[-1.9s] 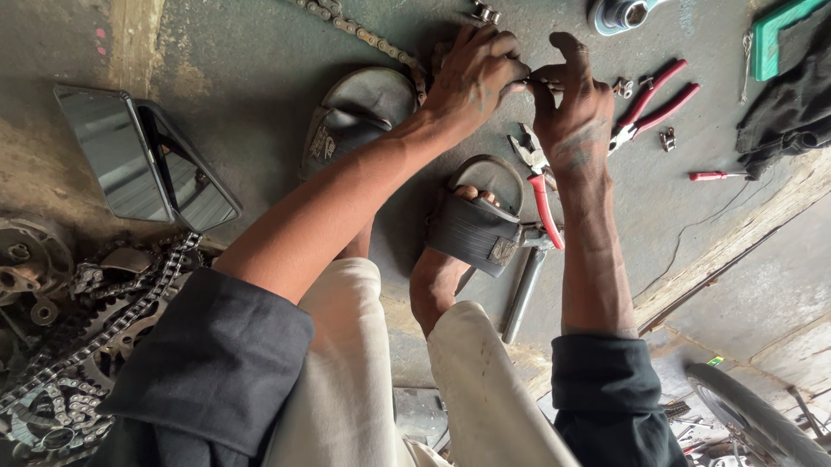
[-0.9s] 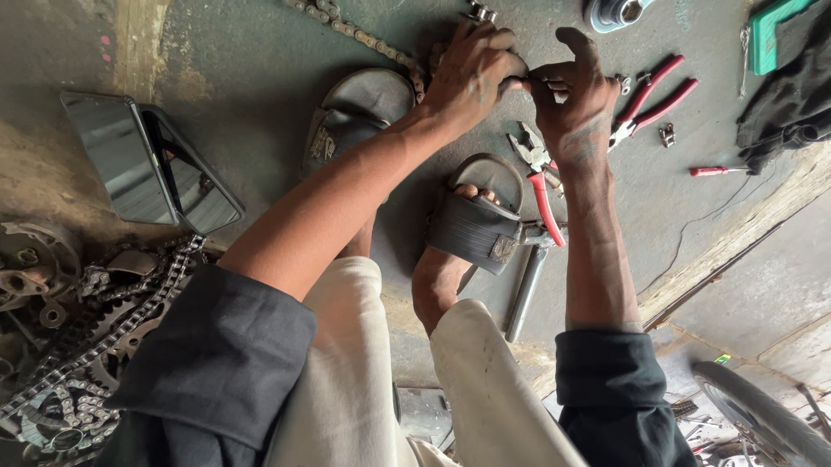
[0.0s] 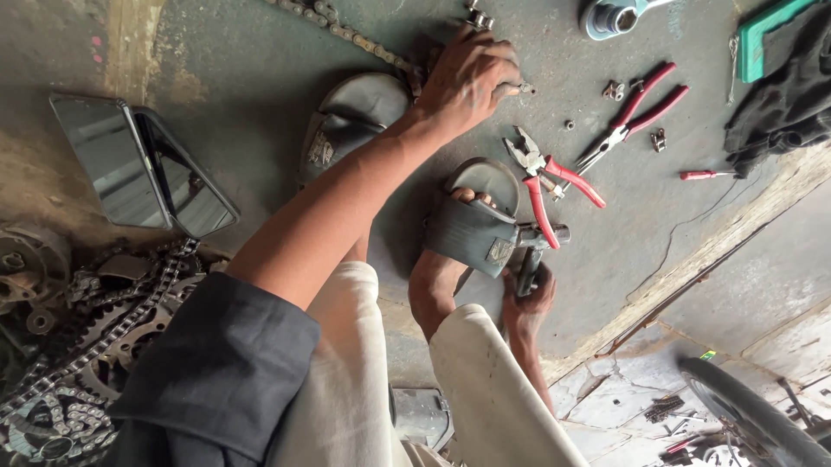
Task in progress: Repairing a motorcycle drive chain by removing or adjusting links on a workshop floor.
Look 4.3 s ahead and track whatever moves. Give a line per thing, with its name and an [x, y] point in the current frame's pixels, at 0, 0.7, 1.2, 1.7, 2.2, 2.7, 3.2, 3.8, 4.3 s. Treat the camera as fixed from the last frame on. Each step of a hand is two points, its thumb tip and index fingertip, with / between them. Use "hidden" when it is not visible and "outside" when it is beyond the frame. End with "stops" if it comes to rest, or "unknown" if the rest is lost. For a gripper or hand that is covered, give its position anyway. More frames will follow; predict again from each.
steel hammer with metal handle: [530, 270] [534, 268] [569, 287] [551, 143] stops
left hand: [503, 83]/[512, 77] [510, 90]/[514, 78] [511, 97]/[515, 85] [517, 93]/[514, 85] [519, 92]/[510, 79] [511, 92]/[509, 82] [512, 90]/[515, 81] [522, 85]/[510, 74] [520, 85]/[514, 79]
right hand: [504, 271]/[536, 265] [519, 277]/[535, 275] [547, 272]/[540, 281] [533, 143]/[581, 114] [524, 146]/[569, 118] [521, 145]/[564, 122] [525, 145]/[570, 121] stops

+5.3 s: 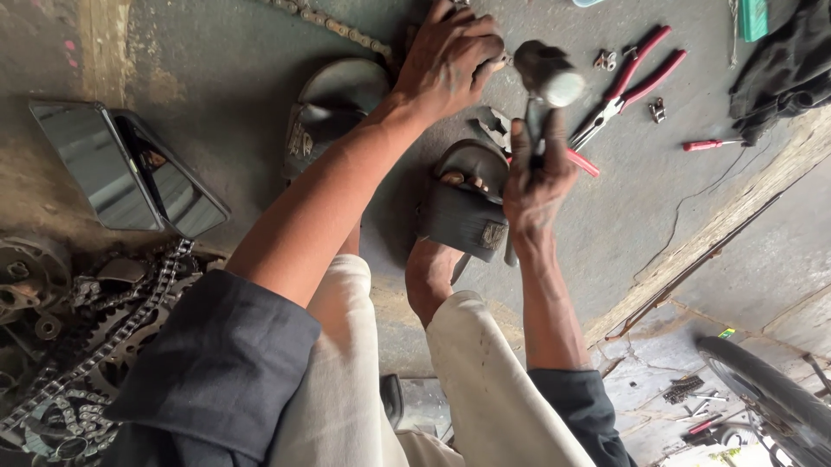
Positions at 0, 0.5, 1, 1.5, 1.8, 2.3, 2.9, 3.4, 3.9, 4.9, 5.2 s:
steel hammer with metal handle: [536, 121] [526, 118] [531, 115] [560, 119] [554, 123] [532, 183] stops
left hand: [499, 62]/[489, 61] [499, 66]/[489, 59] [501, 73]/[493, 58] [500, 70]/[495, 63] [509, 65]/[497, 51] [540, 35]/[533, 45] [501, 64]/[498, 54] [495, 82]/[494, 48] [489, 63]/[494, 57] [494, 76]/[499, 40] [491, 74]/[497, 38]
right hand: [516, 124]/[555, 95] [507, 126]/[549, 97] [510, 121]/[555, 92] [544, 124]/[580, 98] [543, 104]/[559, 88] [537, 30]/[549, 24] [541, 72]/[540, 67] [529, 69]/[526, 49] [503, 74]/[507, 59] [517, 65]/[510, 55] [511, 67]/[508, 59]

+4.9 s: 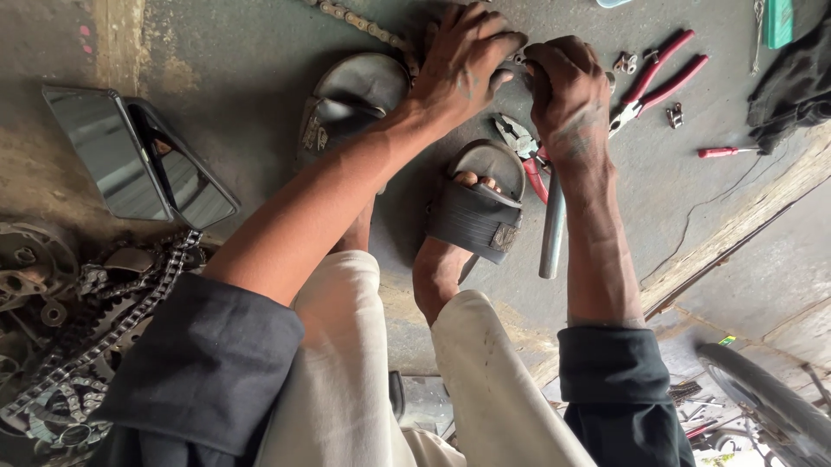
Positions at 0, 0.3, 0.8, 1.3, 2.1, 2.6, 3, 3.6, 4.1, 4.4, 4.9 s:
steel hammer with metal handle: [556, 192] [556, 192] [556, 192] [556, 192] [556, 192] [556, 192] [563, 133] [538, 127] [538, 124] [537, 124] [557, 121]
left hand: [512, 76]/[519, 38] [510, 73]/[518, 37] [509, 72]/[516, 37] [513, 68]/[515, 37] [515, 68]/[510, 49] stops
right hand: [538, 65]/[530, 54] [531, 67]/[529, 58] [530, 69]/[526, 57] [526, 65]/[526, 55] [528, 68]/[526, 59] [554, 56]/[558, 51] [551, 132]/[586, 122] [539, 126]/[570, 92] [534, 118]/[573, 86] [531, 121]/[561, 91] [549, 122]/[569, 95]

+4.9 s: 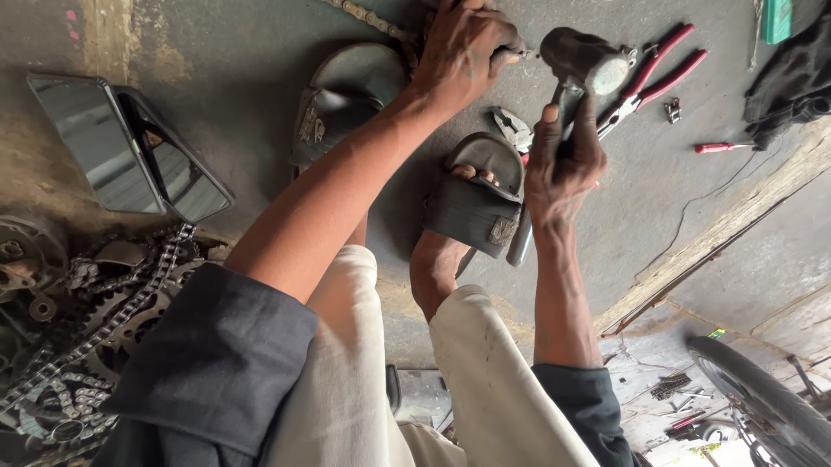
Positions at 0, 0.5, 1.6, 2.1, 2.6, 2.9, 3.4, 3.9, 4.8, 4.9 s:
steel hammer with metal handle: [566, 110] [560, 110] [543, 107] [540, 105] [548, 106] [543, 104] [554, 107] [555, 110] [544, 109] [545, 109]
right hand: [549, 114]/[569, 87] [542, 108]/[575, 74] [520, 108]/[562, 84] [522, 106]/[561, 77] [534, 110]/[559, 83] [528, 103]/[564, 70] [535, 110]/[565, 80] [531, 110]/[574, 81] [525, 110]/[562, 80] [524, 109]/[561, 79]

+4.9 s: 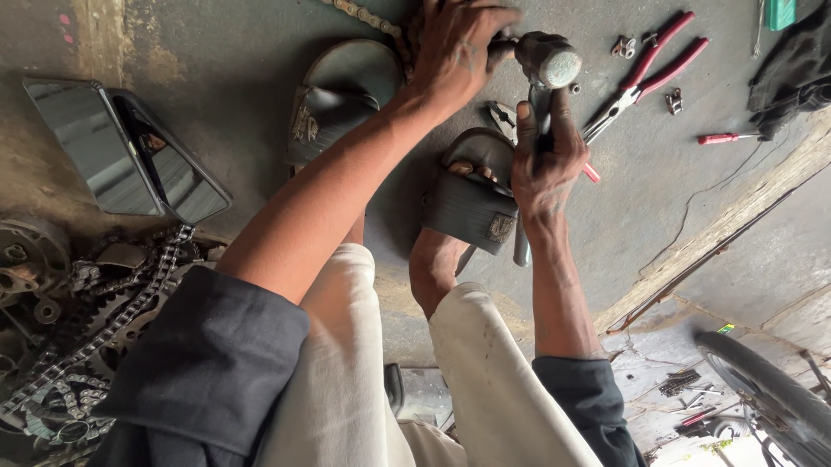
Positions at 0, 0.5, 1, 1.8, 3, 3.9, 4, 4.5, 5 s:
steel hammer with metal handle: [540, 105] [546, 105] [576, 102] [554, 187] stops
left hand: [516, 53]/[512, 26] [511, 55]/[505, 30] [511, 26]/[496, 6] [528, 56]/[518, 34] [499, 53]/[504, 44] [509, 55]/[510, 29] [507, 53]/[511, 29] [513, 55]/[508, 35] [518, 58]/[509, 39]
right hand: [521, 106]/[559, 75] [529, 107]/[562, 76] [561, 106]/[598, 81] [534, 46]/[537, 40] [522, 53]/[524, 44] stops

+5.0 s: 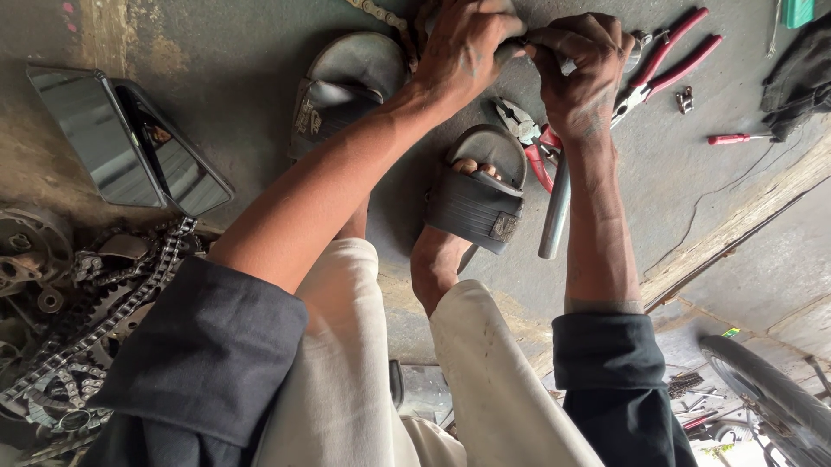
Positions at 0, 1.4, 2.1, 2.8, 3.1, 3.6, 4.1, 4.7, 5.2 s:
steel hammer with metal handle: [561, 184] [561, 184] [561, 184] [583, 98] [580, 108] [547, 99] [551, 102] [576, 103] [558, 99]
right hand: [530, 49]/[530, 35] [536, 34]/[539, 23] [535, 36]/[537, 27] [569, 107]/[608, 84] [566, 111]/[584, 102] [549, 100]/[570, 62] [544, 100]/[569, 68] [564, 102]/[580, 71] [540, 97]/[546, 91]

